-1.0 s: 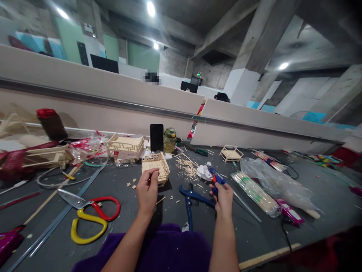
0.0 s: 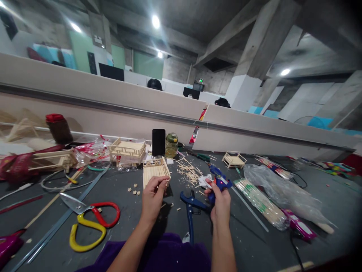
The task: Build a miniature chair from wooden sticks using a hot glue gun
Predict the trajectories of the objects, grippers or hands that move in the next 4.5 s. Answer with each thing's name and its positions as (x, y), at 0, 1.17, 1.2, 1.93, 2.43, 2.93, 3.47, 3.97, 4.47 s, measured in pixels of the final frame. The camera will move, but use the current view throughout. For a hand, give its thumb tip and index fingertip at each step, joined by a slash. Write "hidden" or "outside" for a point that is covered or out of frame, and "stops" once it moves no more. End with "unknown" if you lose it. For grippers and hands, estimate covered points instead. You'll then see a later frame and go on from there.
blue hot glue gun: (220, 182) (191, 190) (191, 190) (189, 189) (188, 188) (190, 187) (194, 183) (193, 184) hidden
short wooden stick: (166, 179) (161, 177) (161, 177) (163, 179) (163, 179) (162, 179) (178, 187) (178, 188) (161, 183)
left hand: (167, 181)/(170, 179) (161, 178)/(161, 176) (161, 178)/(161, 176) (161, 178)/(161, 176) (163, 178)/(162, 177) (162, 178)/(161, 177) (178, 187)/(176, 187) (180, 191)/(179, 190) (165, 181)/(165, 184)
right hand: (212, 181)/(213, 180) (180, 195)/(181, 192) (179, 195)/(182, 191) (178, 194)/(180, 193) (178, 194)/(181, 192) (180, 192)/(183, 191) (181, 188)/(183, 186) (182, 188)/(184, 186) unknown

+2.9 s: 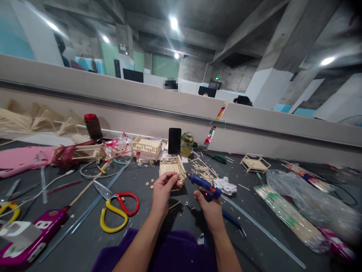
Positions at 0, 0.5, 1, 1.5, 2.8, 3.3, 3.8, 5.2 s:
short wooden stick: (179, 176) (194, 186) (194, 187) (177, 180) (177, 178) (177, 178) (171, 176) (179, 178)
left hand: (179, 175)/(178, 174) (194, 186)/(192, 186) (196, 190)/(194, 189) (181, 179)/(181, 182) (179, 178)/(179, 181) (178, 178)/(178, 180) (177, 175)/(176, 174) (178, 175)/(177, 177)

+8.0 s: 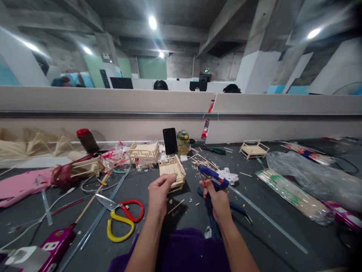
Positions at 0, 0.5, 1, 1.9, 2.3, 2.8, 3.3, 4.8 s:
blue hot glue gun: (214, 178) (236, 184) (239, 185) (240, 188) stops
short wooden stick: (173, 177) (176, 179) (174, 179) (181, 184) (181, 183) (181, 184) (181, 182) hidden
left hand: (176, 176)/(175, 177) (179, 178)/(180, 180) (177, 179)/(178, 181) (179, 185)/(181, 184) (179, 185)/(181, 183) (179, 184)/(180, 182) (178, 184)/(178, 182) (176, 184)/(177, 184)
right hand: (205, 180)/(203, 184) (237, 185)/(235, 184) (236, 189)/(240, 193) (191, 181)/(188, 175) (190, 181)/(186, 172) (189, 182)/(184, 172) (188, 183)/(183, 173) (178, 184)/(166, 168)

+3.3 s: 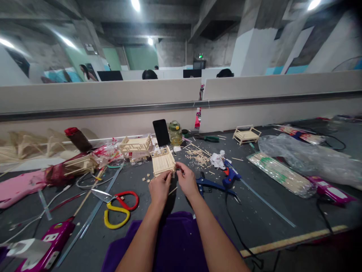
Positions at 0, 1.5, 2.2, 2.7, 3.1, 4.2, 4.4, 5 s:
right hand: (179, 172)/(174, 163) (170, 173)/(157, 159) (171, 172)/(158, 157) (170, 172)/(158, 157) (169, 174)/(157, 157) (176, 174)/(163, 155) stops

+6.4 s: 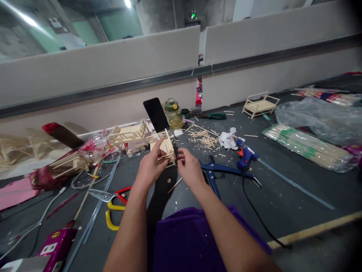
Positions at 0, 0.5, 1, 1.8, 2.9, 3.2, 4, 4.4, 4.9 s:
miniature wooden stick chair: (162, 148) (163, 148) (164, 149) (164, 149) (162, 151) (166, 151) (170, 162) (171, 160) (171, 159)
left hand: (166, 161)/(164, 139) (167, 160)/(164, 140) (167, 160)/(165, 140) (166, 160)/(165, 141) (142, 145)/(152, 143) (141, 146)/(148, 145) (137, 150)/(150, 153) (143, 148)/(155, 150) (143, 148)/(155, 150)
right hand: (181, 161)/(176, 151) (180, 162)/(175, 151) (180, 162)/(175, 151) (180, 162)/(176, 151) (179, 166)/(179, 153) (181, 164)/(185, 151) (194, 151)/(198, 142) (190, 151)/(195, 147) (187, 145)/(193, 145)

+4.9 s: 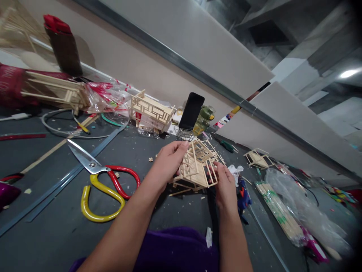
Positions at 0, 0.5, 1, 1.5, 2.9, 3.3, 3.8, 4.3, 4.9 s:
miniature wooden stick chair: (194, 165) (194, 165) (194, 164) (194, 164) (189, 160) (179, 155) (180, 155) (193, 152) (196, 154)
left hand: (191, 142)/(193, 149) (190, 143)/(192, 148) (190, 143)/(192, 149) (191, 143)/(192, 148) (175, 128)/(178, 133) (154, 123)/(158, 132) (159, 129)/(153, 134) (178, 137)/(172, 134) (201, 165)/(189, 140)
right hand: (218, 162)/(213, 162) (219, 162)/(214, 162) (218, 162)/(213, 162) (218, 161)/(213, 161) (222, 165)/(216, 163) (215, 168)/(213, 164) (195, 176)/(197, 162) (206, 172)/(204, 162) (205, 174)/(205, 164)

